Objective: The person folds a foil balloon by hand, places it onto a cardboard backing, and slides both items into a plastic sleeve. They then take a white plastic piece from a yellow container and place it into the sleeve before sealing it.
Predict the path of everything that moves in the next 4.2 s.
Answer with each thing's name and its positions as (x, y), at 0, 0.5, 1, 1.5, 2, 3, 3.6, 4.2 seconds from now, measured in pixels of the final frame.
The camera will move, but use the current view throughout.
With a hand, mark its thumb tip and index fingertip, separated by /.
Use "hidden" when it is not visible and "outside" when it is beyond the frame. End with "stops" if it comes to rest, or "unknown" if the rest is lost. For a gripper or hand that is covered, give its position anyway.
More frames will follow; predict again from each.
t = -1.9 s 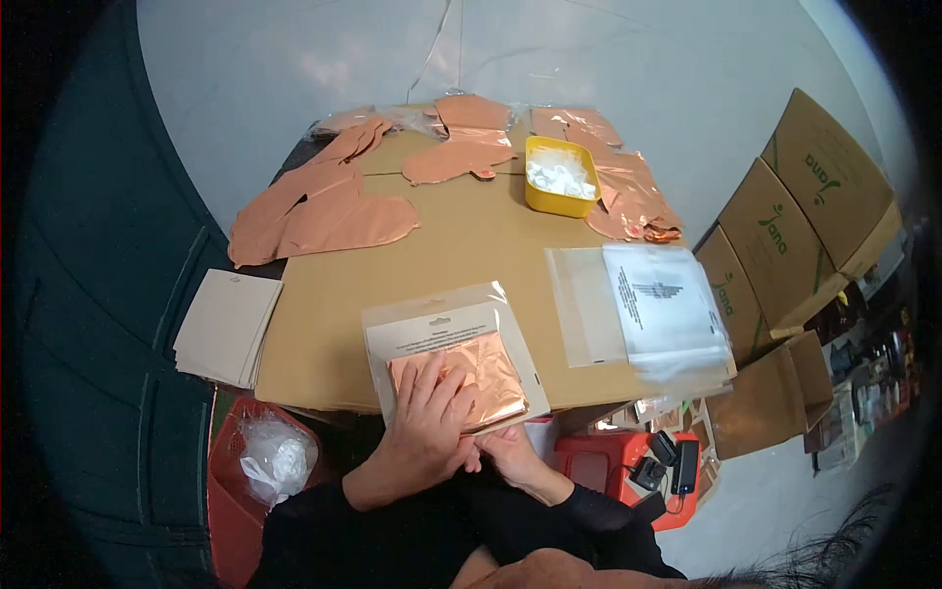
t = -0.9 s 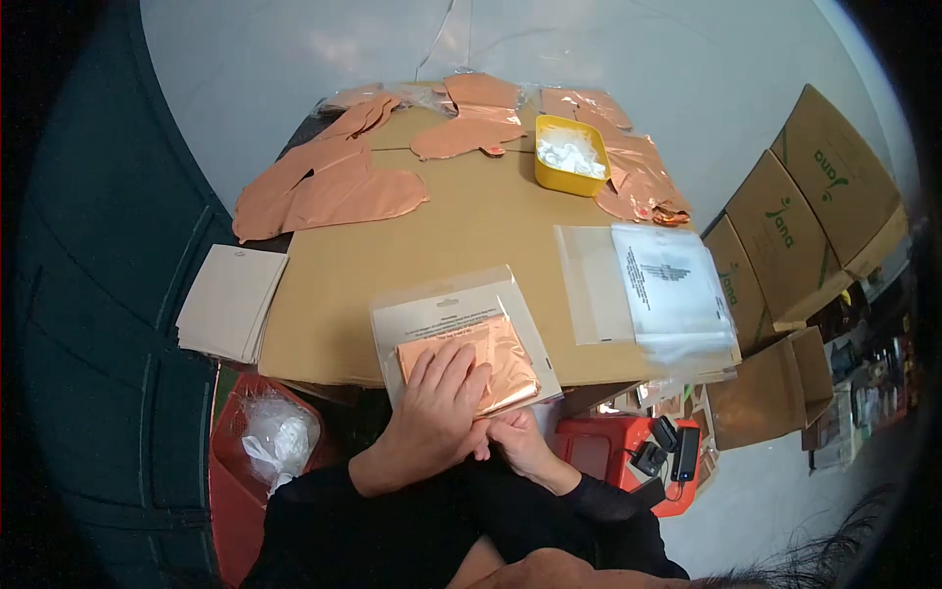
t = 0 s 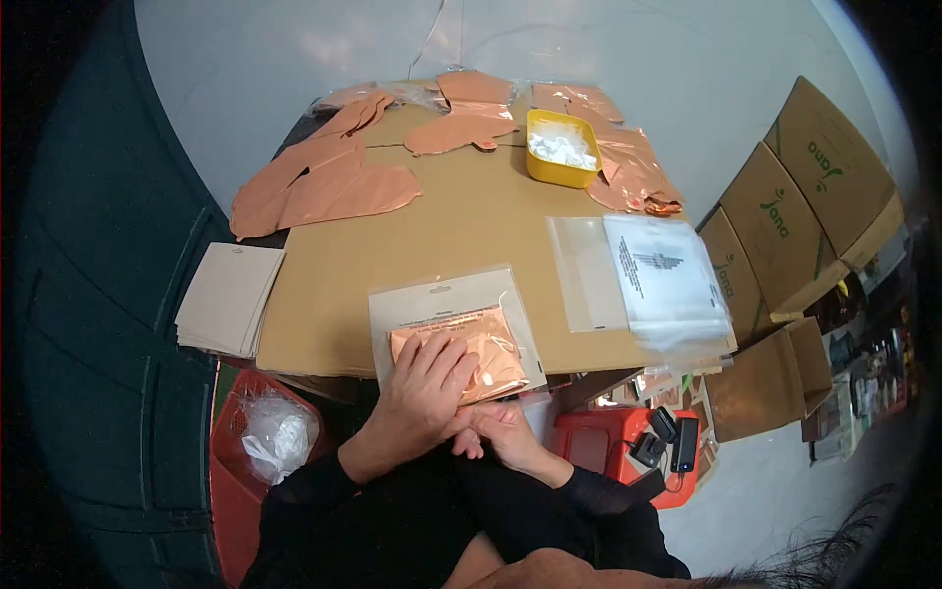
folded copper foil balloon: (459, 358) (459, 352) (476, 324) (472, 319) (462, 291) stops
clear plastic sleeve with cardboard backing: (449, 309) (447, 305) (467, 280) (464, 277) (447, 260) stops
left hand: (466, 412)/(470, 359) (464, 402)/(472, 354) (440, 379)/(441, 325) (433, 385)/(420, 329) (452, 416)/(449, 357) (432, 404)/(437, 349) (409, 366)/(396, 313) (377, 343)/(368, 315)
right hand: (469, 413)/(449, 426) (469, 415)/(454, 431) (487, 383)/(470, 396) (560, 381)/(550, 377) (472, 411)/(471, 350) (519, 394)/(538, 338) (571, 282)/(580, 283) (598, 141)/(598, 146)

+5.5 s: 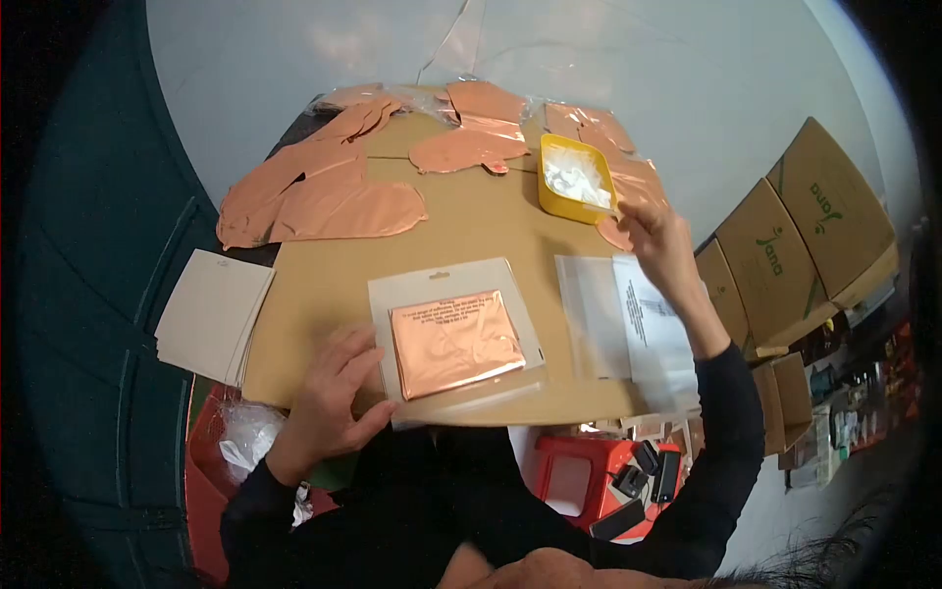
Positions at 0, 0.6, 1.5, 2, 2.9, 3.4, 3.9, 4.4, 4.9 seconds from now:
folded copper foil balloon: (456, 343) (456, 343) (456, 343) (456, 343) (456, 343) (476, 314) stops
clear plastic sleeve with cardboard backing: (446, 299) (446, 299) (446, 299) (446, 299) (446, 299) (462, 288) stops
thin translucent white plastic straw: (608, 211) (533, 398) (529, 400) (530, 399) (533, 384) (546, 359) (540, 369) (537, 350) (540, 353)
left hand: (387, 402)/(377, 356) (480, 387)/(489, 353) (478, 369)/(496, 341) (480, 374)/(493, 340) (494, 369)/(517, 312) (487, 375)/(504, 346) (488, 362)/(501, 347) stops
right hand: (634, 218)/(623, 204) (551, 417)/(549, 399) (543, 416)/(541, 402) (544, 417)/(543, 403) (557, 414)/(559, 406) (567, 390)/(576, 385) (561, 399)/(566, 388) (558, 368)/(560, 363) (563, 360)/(560, 354)

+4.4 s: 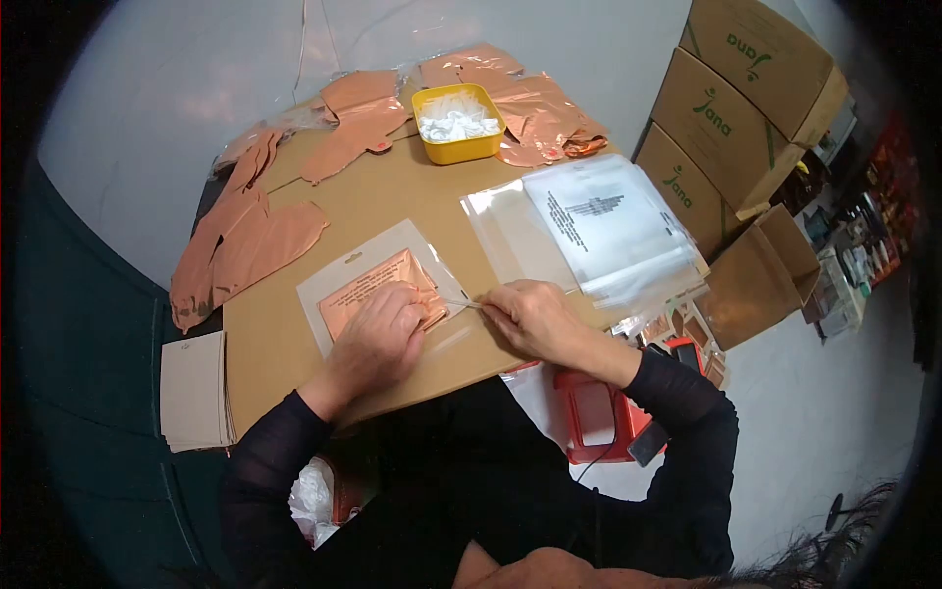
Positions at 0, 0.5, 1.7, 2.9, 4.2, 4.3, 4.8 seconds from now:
thin translucent white plastic straw: (461, 302) (467, 304) (469, 307) (459, 316) (435, 325) stops
left hand: (416, 325)/(421, 315) (417, 330)/(422, 315) (414, 323)/(415, 320) (416, 331)/(423, 313) (423, 345)/(410, 289) stops
right hand: (489, 311)/(491, 305) (494, 301)/(489, 297) (497, 304)/(496, 299) (480, 329)/(495, 324) (469, 325)/(473, 319) stops

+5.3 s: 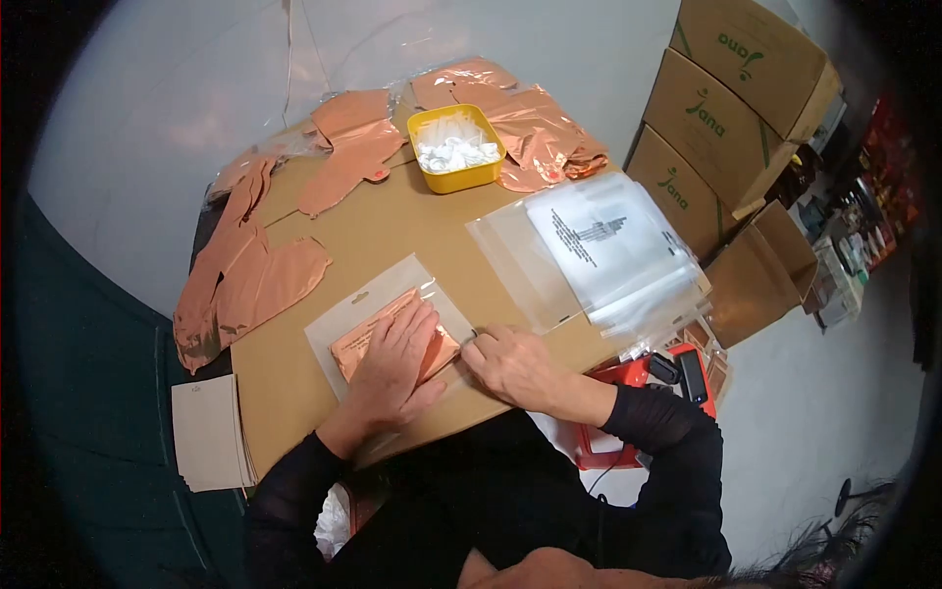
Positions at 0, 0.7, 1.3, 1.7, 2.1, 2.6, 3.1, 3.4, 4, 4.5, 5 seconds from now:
thin translucent white plastic straw: (452, 359) (460, 358) (451, 358) (449, 359) (453, 356) (455, 353) (475, 355) hidden hidden hidden hidden
left hand: (439, 384)/(431, 318) (443, 382)/(430, 309) (437, 380)/(417, 306) (437, 379)/(418, 304) (442, 381)/(426, 308) (449, 384)/(429, 309) (450, 386)/(429, 311) (451, 389)/(427, 310) (459, 397)/(429, 313) (459, 397)/(440, 324) (443, 376)/(430, 318)
right hand: (476, 366)/(481, 359) (487, 365)/(494, 362) (475, 360)/(482, 358) (475, 361)/(480, 355) (476, 360)/(480, 354) (474, 360)/(479, 353) (500, 376)/(510, 375) (481, 368)/(498, 368) (466, 349)/(499, 329) (457, 398)/(452, 345) (456, 427)/(452, 358)

